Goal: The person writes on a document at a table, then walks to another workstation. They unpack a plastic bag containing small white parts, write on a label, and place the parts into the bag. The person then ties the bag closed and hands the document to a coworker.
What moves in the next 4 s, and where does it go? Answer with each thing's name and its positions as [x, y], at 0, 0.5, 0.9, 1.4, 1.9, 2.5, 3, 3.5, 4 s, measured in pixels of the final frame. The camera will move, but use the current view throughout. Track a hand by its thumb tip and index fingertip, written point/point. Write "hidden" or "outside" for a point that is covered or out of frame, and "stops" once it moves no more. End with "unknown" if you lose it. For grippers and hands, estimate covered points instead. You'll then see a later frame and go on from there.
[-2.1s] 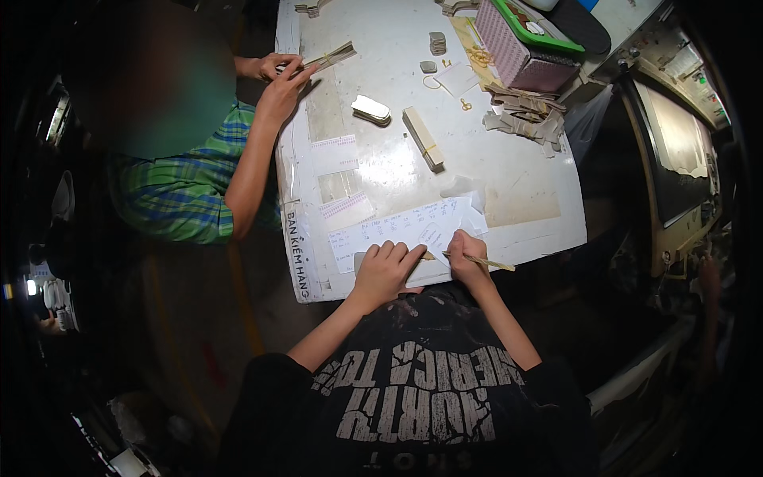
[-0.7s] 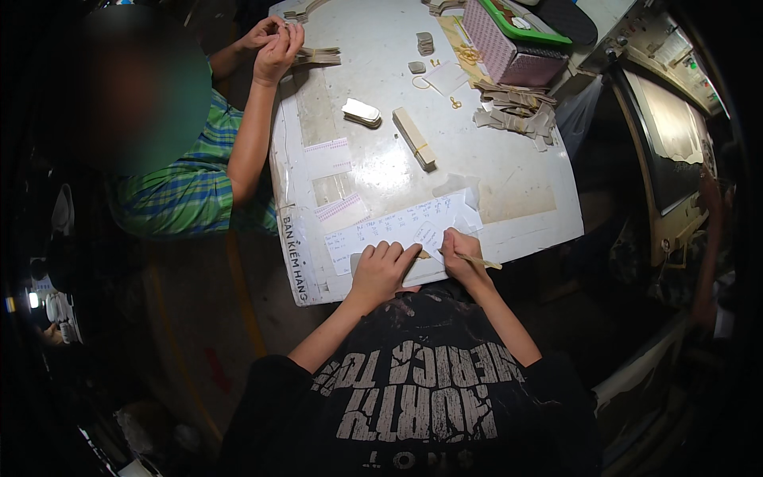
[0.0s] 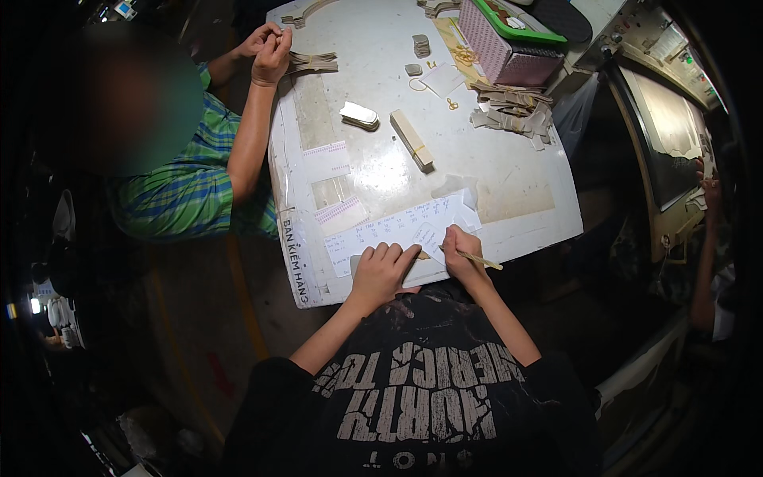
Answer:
yellowish pen: [475, 258] [472, 258] [473, 256] [477, 255] [487, 257] [483, 257] [489, 253] [497, 255] [499, 254]
right hand: [445, 230]/[446, 241] [445, 229]/[448, 242] [448, 227]/[449, 239] [452, 224]/[454, 238] [458, 226]/[458, 238] [455, 228]/[457, 242] [458, 228]/[458, 238] [465, 231]/[465, 243] [466, 230]/[465, 241]

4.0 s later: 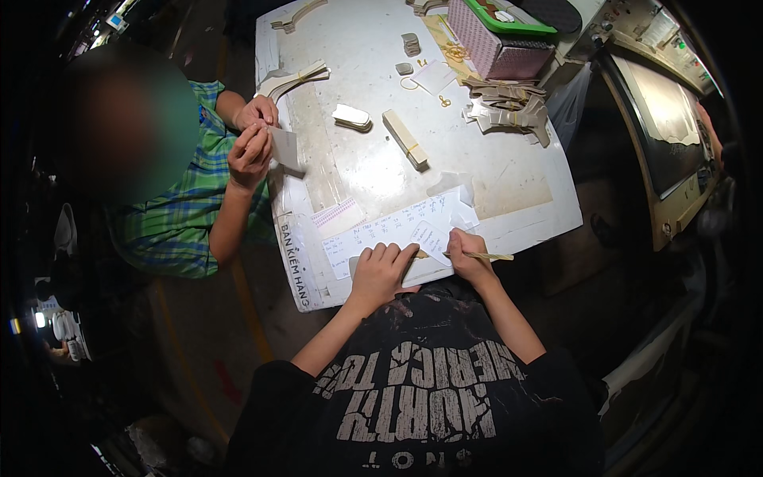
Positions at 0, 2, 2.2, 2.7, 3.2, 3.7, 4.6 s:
left hand: [414, 289]/[415, 247] [426, 288]/[436, 253] [425, 285]/[437, 251] [425, 288]/[435, 252] [422, 289]/[435, 254] [420, 291]/[431, 255] [417, 293]/[428, 258]

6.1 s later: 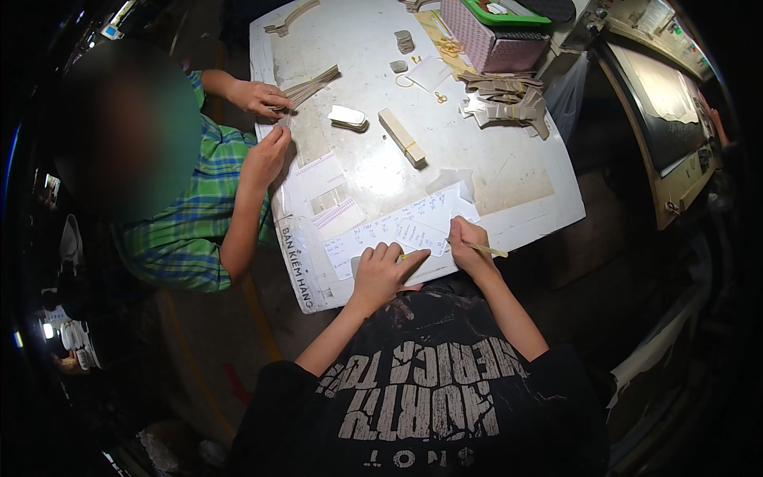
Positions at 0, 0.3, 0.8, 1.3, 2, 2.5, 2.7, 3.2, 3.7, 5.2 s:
yellowish pen: [479, 247] [482, 247] [489, 252] [466, 263] hidden hidden hidden hidden hidden [416, 276]
small white paper label: [421, 236] [421, 236] [424, 248] [421, 249] hidden hidden hidden hidden [428, 262] [463, 136]
left hand: [416, 288]/[427, 251] [418, 288]/[427, 251] [422, 282]/[437, 256] [421, 278]/[424, 263] [412, 265]/[409, 259] [414, 266]/[413, 260] [416, 267]/[413, 259] [421, 268]/[418, 260] [428, 262]/[436, 248] [432, 289]/[422, 242]
right hand: [449, 222]/[452, 231] [455, 221]/[458, 231] [443, 236]/[449, 244] [437, 249]/[428, 256] [396, 248]/[403, 245] [401, 248]/[409, 242] [402, 246]/[409, 240] [410, 246]/[415, 241] [435, 263]/[434, 232] [473, 163]/[473, 141]

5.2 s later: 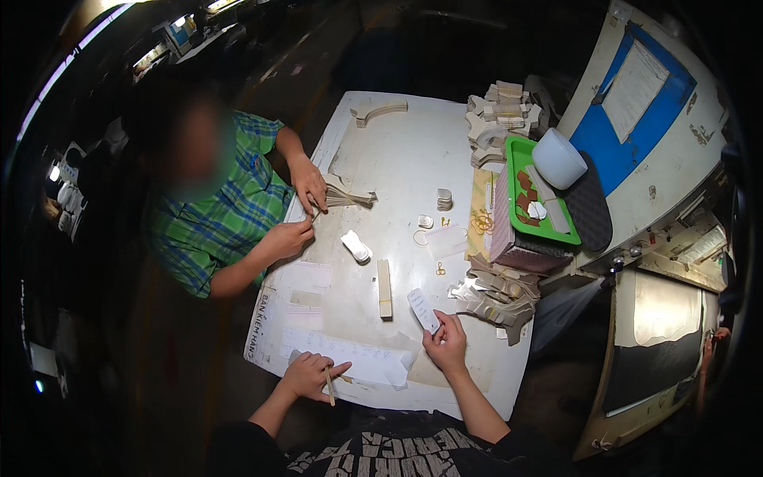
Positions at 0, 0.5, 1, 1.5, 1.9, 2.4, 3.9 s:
yellowish pen: [329, 384] [328, 386] [329, 386] [331, 383] [348, 376] [371, 366] [382, 341]
long white handwritten sheet: [348, 359] [348, 359] [348, 359] [348, 359] [348, 359] [348, 359] [327, 369]
small white paper label: [423, 310] [434, 280] [457, 163] [454, 167] [454, 167] [454, 167] hidden
translucent paper scrap: [396, 372] [396, 372] [396, 372] [396, 372] [414, 370] [397, 410] hidden
left hand: [336, 400]/[349, 365] [333, 399]/[345, 363] [335, 399]/[345, 363] [334, 397]/[346, 358] [332, 392]/[328, 364] [378, 398]/[387, 387] [297, 373]/[290, 369]
right hand: [426, 331]/[437, 314] [430, 305]/[444, 288] [462, 179]/[483, 177] [394, 369]/[389, 358] [415, 366]/[418, 353] [392, 393]/[400, 385] [384, 360]/[396, 347]

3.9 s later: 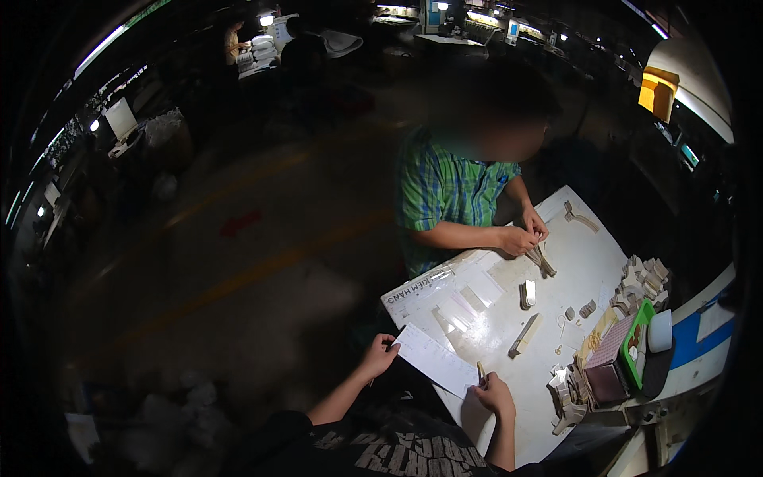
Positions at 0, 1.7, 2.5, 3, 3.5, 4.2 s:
yellowish pen: [482, 374] [304, 250] [198, 245] [165, 243] [121, 276] [80, 280]
long white handwritten sheet: [438, 361] [248, 359] [211, 348] [158, 339] [139, 350] [79, 334]
left hand: [400, 346]/[391, 339] [258, 380]/[258, 383] [222, 358]/[228, 363] [171, 346]/[178, 351] [145, 355]/[152, 359] [84, 336]/[88, 341]
right hand: [471, 388]/[485, 386] [314, 253]/[312, 255] [241, 254]/[246, 251] [169, 242]/[172, 241] [124, 276]/[126, 274] [81, 280]/[84, 278]

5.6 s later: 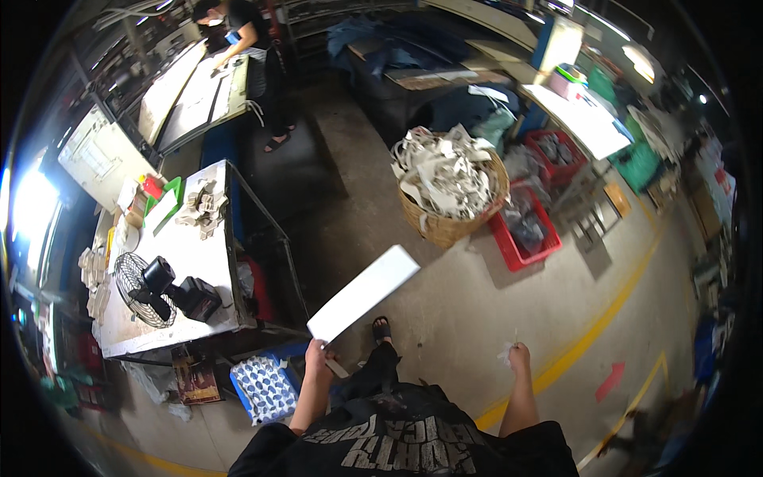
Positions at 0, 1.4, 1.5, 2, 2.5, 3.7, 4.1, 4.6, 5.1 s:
yellowish pen: hidden [365, 147] [350, 133] [233, 95] [183, 80] [80, 67] [80, 69] hidden hidden
long white handwritten sheet: [362, 293] [300, 148] [290, 143] [211, 150] [159, 159] [85, 101] [81, 102] [85, 94] [85, 94]
small flat grey piece: [337, 368] [317, 183] [299, 184] [211, 206] hidden hidden hidden hidden [269, 253]
left hand: [324, 340]/[325, 338] [289, 175]/[287, 176] [271, 177]/[270, 178] [183, 206]/[188, 206] [163, 157]/[167, 165] [90, 99]/[93, 102] [88, 100]/[88, 104] [112, 133]/[114, 137] [258, 274]/[256, 274]
right hand: [509, 349]/[507, 350] [362, 144]/[360, 155] [337, 121]/[333, 136] [231, 102]/[231, 109] [180, 88]/[179, 88] [81, 75]/[81, 77] [81, 77]/[80, 79] [120, 102]/[114, 102] [266, 221]/[257, 240]

